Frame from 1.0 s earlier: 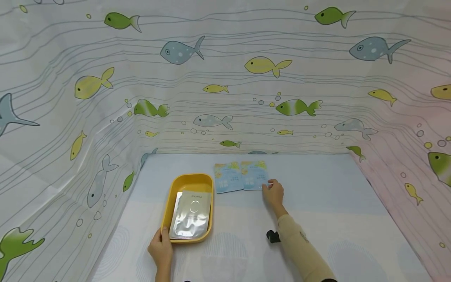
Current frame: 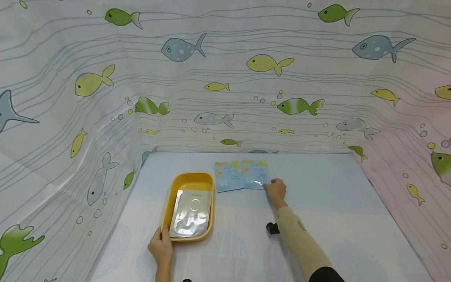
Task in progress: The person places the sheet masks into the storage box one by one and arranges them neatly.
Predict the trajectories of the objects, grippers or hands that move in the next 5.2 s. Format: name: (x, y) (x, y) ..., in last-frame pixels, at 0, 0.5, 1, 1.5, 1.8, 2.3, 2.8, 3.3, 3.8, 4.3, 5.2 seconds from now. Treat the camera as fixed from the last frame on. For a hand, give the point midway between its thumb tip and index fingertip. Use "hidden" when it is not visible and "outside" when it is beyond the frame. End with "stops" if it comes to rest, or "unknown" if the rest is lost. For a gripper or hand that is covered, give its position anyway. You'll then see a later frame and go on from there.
light blue sheet mask packet: (256, 174) (257, 175) (258, 177) (258, 177) (258, 177) (257, 176) (258, 178) (257, 178) (250, 179) (240, 184) (222, 194)
right hand: (265, 184) (266, 187) (266, 188) (267, 188) (266, 189) (267, 189) (268, 190) (268, 191) (262, 192) (254, 196) (236, 203)

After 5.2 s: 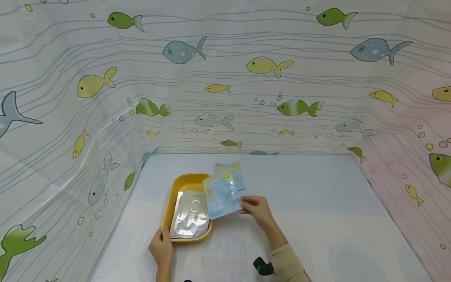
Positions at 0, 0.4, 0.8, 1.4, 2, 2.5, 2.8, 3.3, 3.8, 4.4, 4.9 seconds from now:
light blue sheet mask packet: (223, 195) (215, 201) (207, 205) (199, 209) (195, 210) stops
light blue sheet mask packet: (231, 172) (231, 172) (231, 172) (231, 172) (231, 172) (231, 172) (231, 172) (231, 172) (231, 172) (227, 177) (228, 182)
right hand: (236, 203) (228, 206) (219, 211) (209, 217) (202, 218) (201, 220) (205, 215) (231, 193) (237, 187) (236, 188) (237, 194)

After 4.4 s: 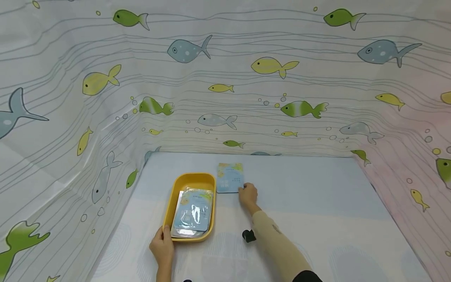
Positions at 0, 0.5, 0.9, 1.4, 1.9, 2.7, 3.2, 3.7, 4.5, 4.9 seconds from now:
light blue sheet mask packet: (230, 178) (231, 184) (233, 184) (235, 183) (234, 183) (231, 185) (226, 190) (215, 196) (203, 206) (199, 208)
right hand: (238, 189) (239, 195) (242, 196) (244, 196) (245, 196) (242, 198) (237, 202) (227, 207) (214, 214) (210, 216)

